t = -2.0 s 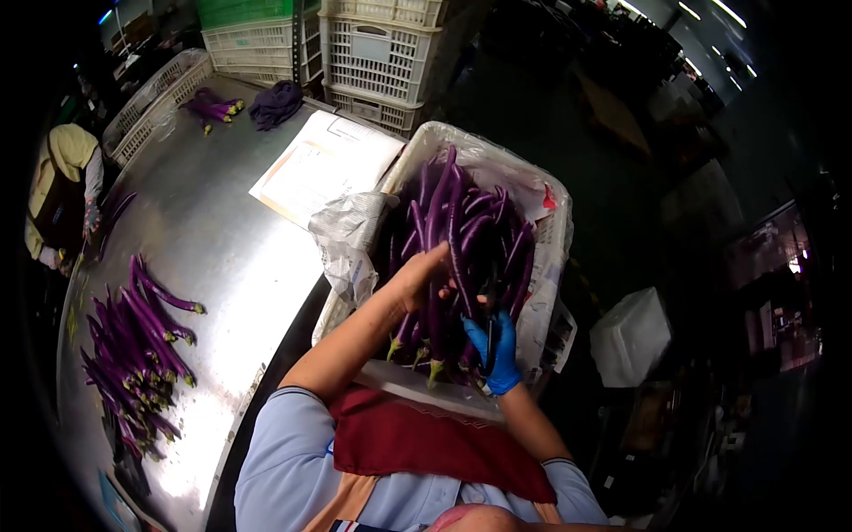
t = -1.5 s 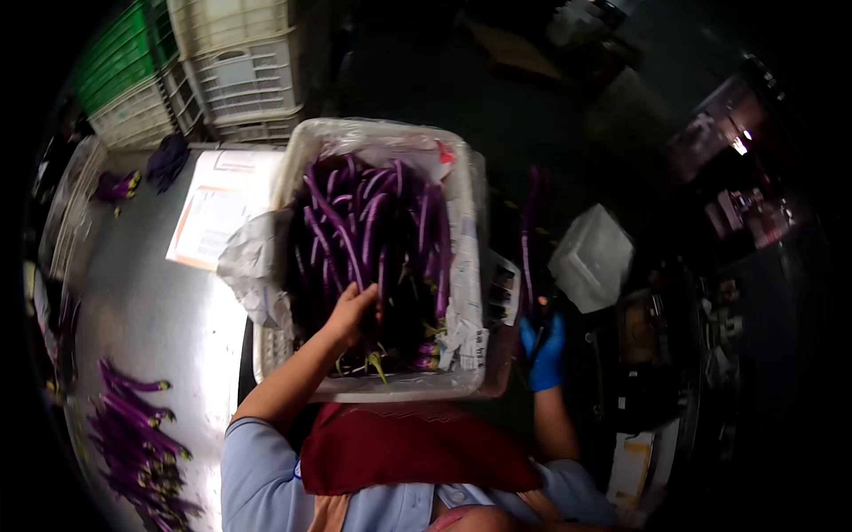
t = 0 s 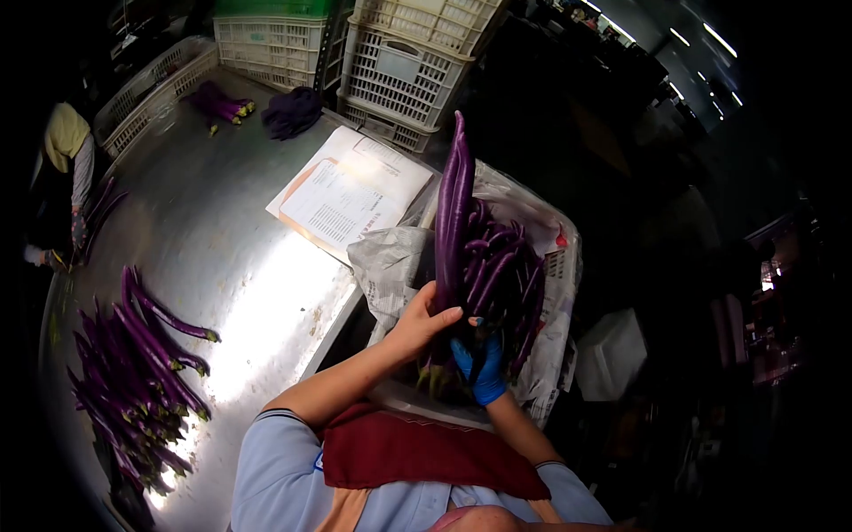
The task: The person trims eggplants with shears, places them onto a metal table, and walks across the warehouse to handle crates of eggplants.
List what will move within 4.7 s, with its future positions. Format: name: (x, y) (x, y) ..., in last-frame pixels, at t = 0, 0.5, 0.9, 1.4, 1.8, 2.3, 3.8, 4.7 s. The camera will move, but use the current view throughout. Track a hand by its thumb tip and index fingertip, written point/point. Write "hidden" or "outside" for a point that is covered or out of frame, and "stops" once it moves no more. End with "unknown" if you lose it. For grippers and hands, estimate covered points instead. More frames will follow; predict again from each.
black shears: (478, 348) (445, 346) (428, 342) (406, 337) (418, 343) (456, 356) (518, 397) (485, 336)
pair of long purple eggplants: (450, 246) (406, 252) (382, 249) (361, 247) (375, 253) (422, 271) (486, 266) (131, 312)
left hand: (462, 312)/(461, 285) (412, 279)/(415, 256) (382, 273)/(394, 257) (361, 281)/(367, 247) (373, 293)/(381, 247) (426, 287)/(440, 272) (478, 261)/(498, 255) (149, 328)/(128, 318)
right hand: (452, 344)/(469, 322) (417, 344)/(432, 321) (400, 348)/(409, 317) (381, 339)/(390, 310) (390, 341)/(403, 313) (435, 359)/(448, 332) (512, 405)/(508, 379) (472, 340)/(475, 323)

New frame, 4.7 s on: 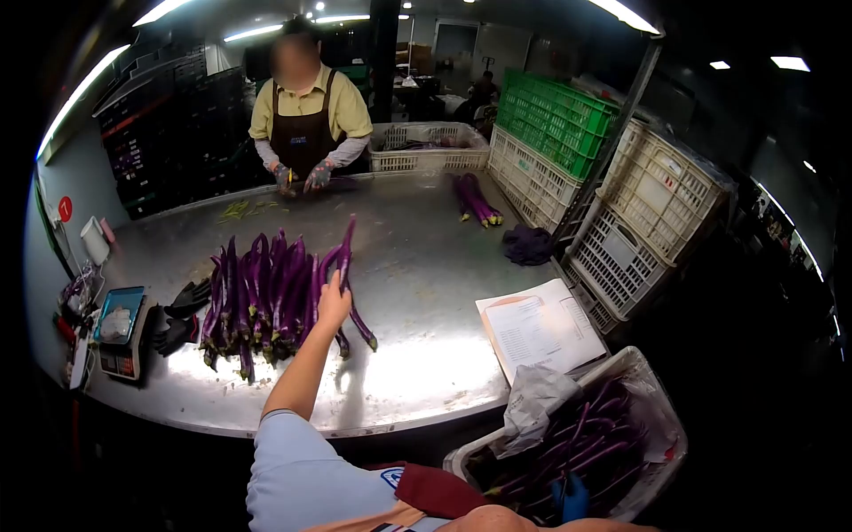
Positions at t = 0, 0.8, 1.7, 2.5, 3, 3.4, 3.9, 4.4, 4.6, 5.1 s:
black shears: (564, 487) outside outside outside outside outside outside outside outside outside
crumpled newspaper liner: (535, 402) (535, 402) (528, 365) (524, 391) (528, 397) (532, 400) stops
long purple eggplant: hidden (620, 506) (620, 506) (620, 506) (620, 506) (620, 506) (613, 501) (638, 470) (646, 449) (605, 441)
left hand: (346, 293)/(336, 273) (584, 452)/(589, 446) (573, 403)/(592, 391) (545, 377)/(551, 366) (503, 411)/(513, 412) (496, 421)/(507, 414) (571, 528)/(569, 521) (603, 499)/(606, 493) (632, 465)/(631, 471) (592, 433)/(591, 457)
right hand: (554, 484)/(565, 474) outside outside outside outside outside outside outside outside outside/(574, 523)

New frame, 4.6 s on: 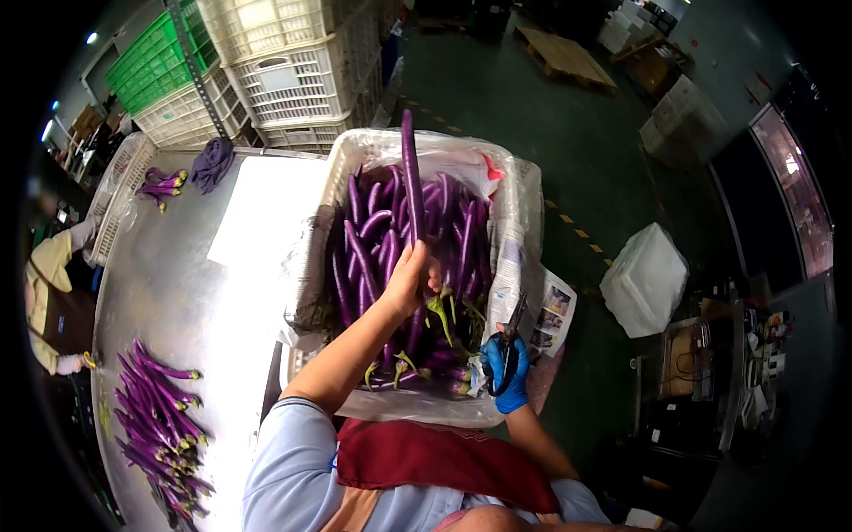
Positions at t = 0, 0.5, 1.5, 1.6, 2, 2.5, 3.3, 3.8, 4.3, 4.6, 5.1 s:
black shears: (509, 346) (462, 353) (430, 376) (431, 373) (445, 374) (386, 332) (298, 308) (298, 305) (302, 347) (354, 338) (328, 350)
long purple eggplant: (415, 213) (352, 255) (353, 236) (359, 235) (326, 235) (153, 349) (147, 400) (151, 406) stops
left hand: (419, 242)/(435, 244) (340, 259)/(363, 279) (349, 263)/(383, 278) (361, 273)/(391, 284) (347, 281)/(359, 284) (164, 350)/(165, 336) (162, 391)/(148, 380) (152, 380)/(140, 373) (167, 350)/(161, 339) (191, 352)/(188, 341) (197, 361)/(196, 352)
right hand: (499, 341)/(496, 324) (449, 360)/(445, 340) (424, 387)/(422, 365) (426, 388)/(423, 364) (435, 381)/(436, 362) (374, 314)/(367, 322) (295, 316)/(290, 306) (293, 304)/(288, 298) (292, 349)/(292, 329) (341, 339)/(340, 325) (317, 352)/(316, 330)

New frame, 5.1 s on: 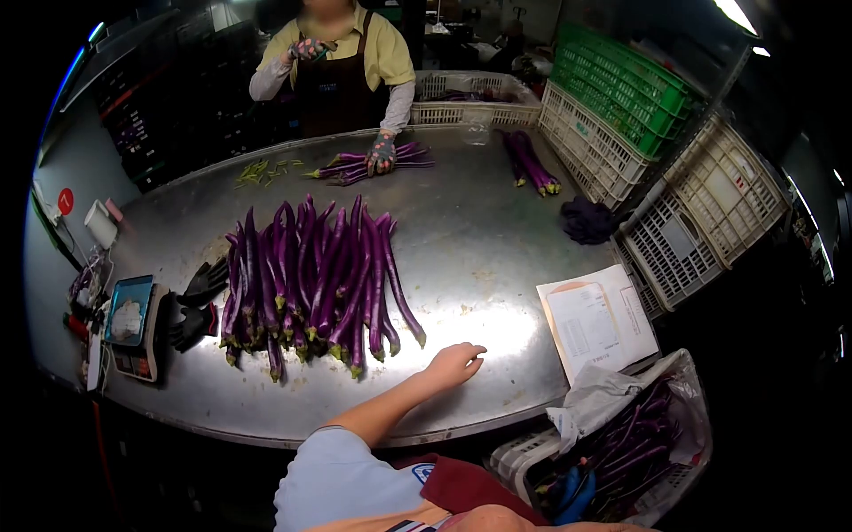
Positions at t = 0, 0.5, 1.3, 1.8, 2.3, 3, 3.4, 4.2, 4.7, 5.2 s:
black shears: (580, 480) (565, 471) (553, 459) (555, 460) (555, 459) (555, 460) (555, 459) (597, 511) outside outside
left hand: (480, 362)/(483, 352) (484, 350)/(489, 342) (488, 349)/(492, 340) (493, 354)/(498, 347) (494, 358)/(499, 350) (498, 362)/(503, 354) (513, 372)/(517, 364) (575, 441)/(585, 432) (599, 495)/(609, 486) (601, 486)/(628, 475)
right hand: (573, 473)/(586, 461) (574, 452)/(571, 474) (538, 461)/(556, 448) (538, 462)/(555, 449) (558, 450)/(550, 472) (549, 455)/(543, 463) (538, 462)/(553, 447) (593, 507)/(606, 494) outside outside/(614, 530)

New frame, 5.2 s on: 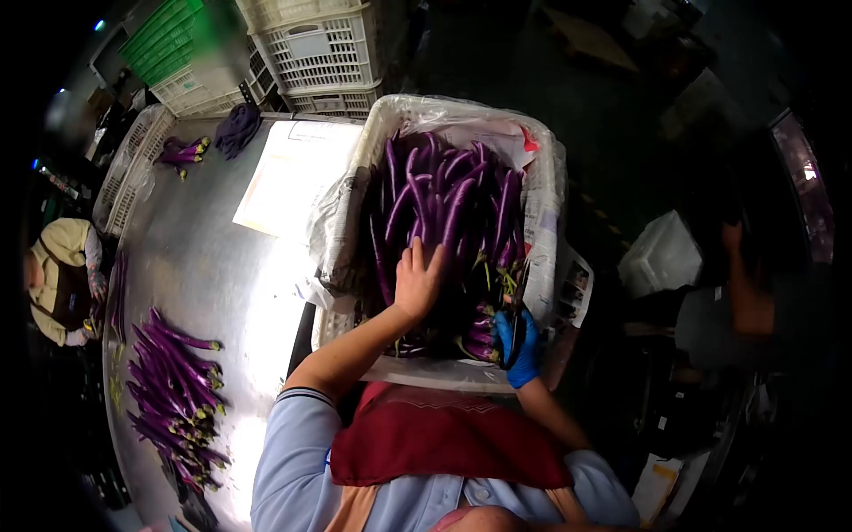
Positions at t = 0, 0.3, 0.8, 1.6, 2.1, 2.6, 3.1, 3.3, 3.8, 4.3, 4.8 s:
black shears: (514, 323) (499, 323) (496, 318) (497, 229) (510, 251) (483, 267) (428, 289) (409, 285) (428, 289) (435, 328) (480, 303)
curved purple eggplant: (426, 233) (426, 231) (418, 255) (427, 210) hidden hidden hidden hidden hidden hidden hidden
thick purple eggplant: (453, 226) (453, 226) (464, 245) (457, 197) (481, 214) (446, 208) (385, 217) (374, 215) (341, 204) (338, 202) (283, 186)
left hand: (434, 278)/(438, 244) (443, 275)/(425, 237) (464, 292)/(439, 258) (449, 210)/(458, 212) (400, 214)/(381, 184) (437, 195)/(452, 200) (360, 209)/(395, 220) (356, 226)/(380, 220) (323, 209)/(339, 199) (319, 205)/(334, 196) (268, 219)/(267, 203)
right hand: (511, 312)/(505, 297) (483, 324)/(485, 301) (482, 318)/(481, 302) (475, 233)/(483, 213) (484, 247)/(483, 233) (463, 269)/(468, 246) (407, 299)/(413, 264) (393, 299)/(397, 266) (406, 299)/(408, 269) (419, 327)/(415, 312) (465, 305)/(463, 291)

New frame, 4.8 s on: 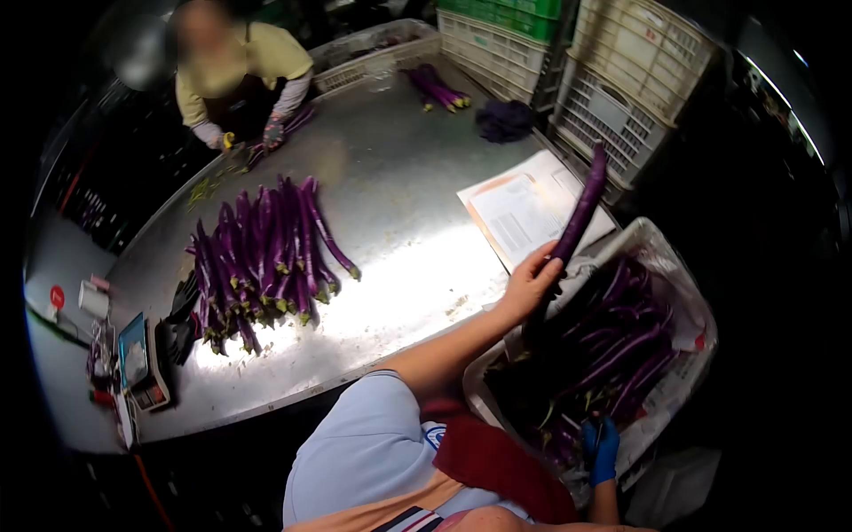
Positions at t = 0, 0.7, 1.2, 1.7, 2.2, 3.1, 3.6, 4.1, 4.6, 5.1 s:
black shears: (596, 428) hidden hidden hidden (596, 403) (586, 398) (585, 408) (595, 433) (618, 433) (667, 488)
thick purple eggplant: (570, 239) (330, 225) stops
wavy purple eggplant: hidden hidden hidden (606, 356) (580, 290) (591, 314) (583, 323) (591, 306) (625, 376) (678, 459)
left hand: (552, 259)/(550, 240) (349, 244)/(343, 230) (401, 250)/(396, 232) (593, 351)/(600, 344) (569, 298)/(584, 287) (591, 355)/(595, 333) (582, 326)/(593, 327) (585, 338)/(604, 307) (611, 401)/(634, 387) (581, 375)/(598, 361)
right hand: (587, 422)/(593, 411) (594, 358)/(615, 351) (603, 373)/(620, 368) (615, 369)/(633, 353) (587, 394)/(593, 377) (564, 394)/(584, 371) (567, 403)/(586, 381) (589, 433)/(596, 413) (611, 419)/(624, 403) (659, 485)/(677, 480)

